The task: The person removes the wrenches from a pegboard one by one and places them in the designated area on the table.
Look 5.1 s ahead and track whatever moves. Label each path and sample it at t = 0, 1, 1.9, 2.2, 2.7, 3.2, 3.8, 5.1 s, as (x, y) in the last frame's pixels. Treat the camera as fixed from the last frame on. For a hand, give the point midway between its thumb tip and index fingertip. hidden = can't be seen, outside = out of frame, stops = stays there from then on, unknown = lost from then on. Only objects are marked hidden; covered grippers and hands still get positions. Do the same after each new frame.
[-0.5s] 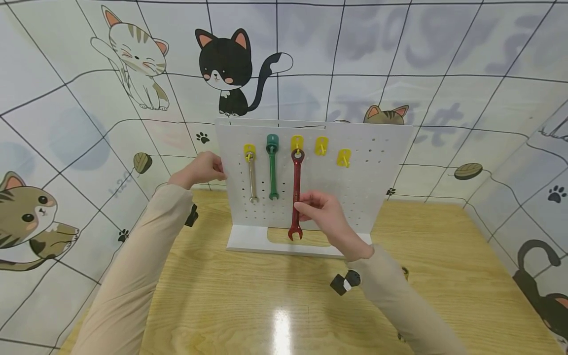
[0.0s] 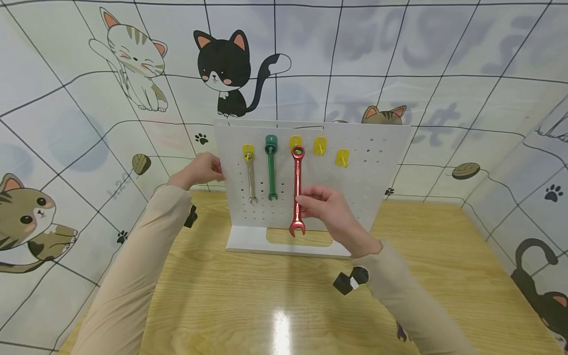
red wrench: (297, 190) (311, 214) (330, 236) (341, 244) (357, 254) (377, 266) (397, 281) (426, 299)
right hand: (300, 199) (316, 224) (334, 246) (343, 254) (358, 265) (378, 278) (400, 293) (432, 310)

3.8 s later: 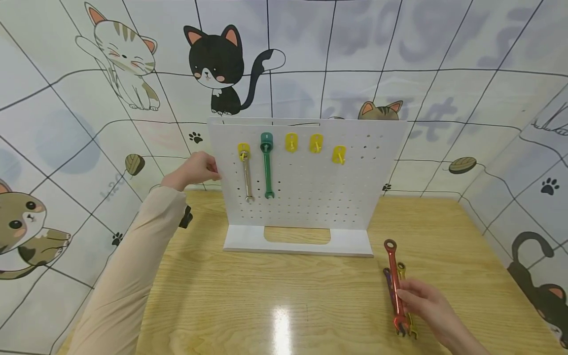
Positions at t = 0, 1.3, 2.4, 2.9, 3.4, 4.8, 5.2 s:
red wrench: (396, 286) (425, 300) (426, 301) (425, 302) (414, 292) stops
right hand: (398, 290) (430, 306) (433, 310) (434, 309) (424, 286) (377, 238) (362, 230)

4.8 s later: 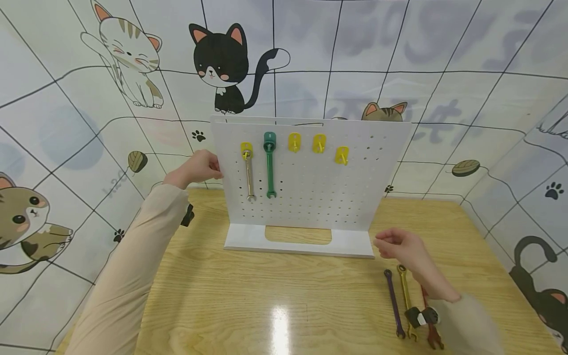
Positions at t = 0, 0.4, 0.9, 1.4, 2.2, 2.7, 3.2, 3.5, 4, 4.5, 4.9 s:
right hand: (379, 240) (365, 231) (344, 220) (322, 206) (290, 183) (279, 167) (275, 160) (274, 162) (271, 171) (267, 184) (267, 192)

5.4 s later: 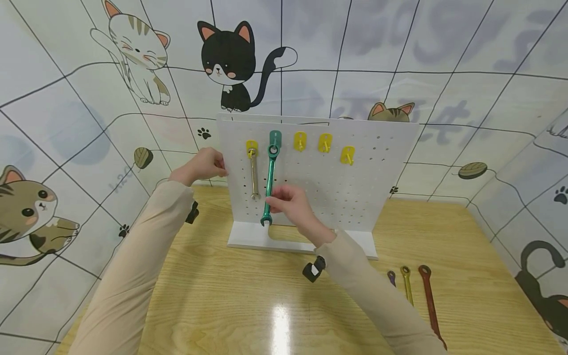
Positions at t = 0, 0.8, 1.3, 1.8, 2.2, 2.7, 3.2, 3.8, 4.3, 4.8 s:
green wrench: (270, 185) (272, 186) (273, 181) (277, 195) (281, 208) (288, 223) (301, 236) (315, 255) (339, 264) (366, 271)
right hand: (271, 199) (272, 198) (273, 194) (278, 209) (282, 221) (290, 237) (302, 250) (318, 267) (341, 275) (368, 281)

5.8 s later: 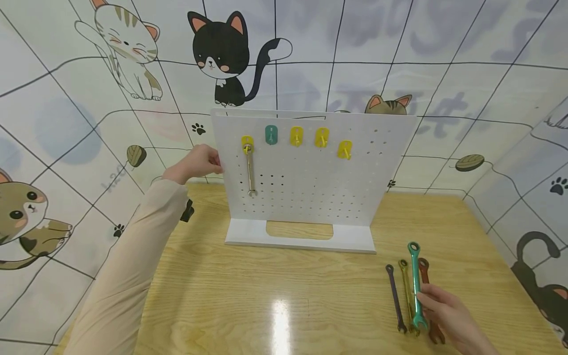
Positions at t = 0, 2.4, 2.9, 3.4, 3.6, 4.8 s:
green wrench: (417, 285) hidden hidden (446, 299) stops

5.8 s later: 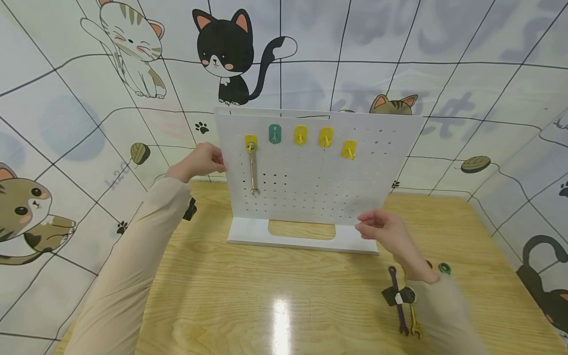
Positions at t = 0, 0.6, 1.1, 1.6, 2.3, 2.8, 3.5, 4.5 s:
silver wrench: (254, 170) (254, 170) (254, 170) (254, 170) (254, 170) (253, 169) (253, 166) (246, 178)
right hand: (362, 223) (335, 213) (310, 205) (284, 194) (262, 167) (256, 164) (255, 162) (251, 174)

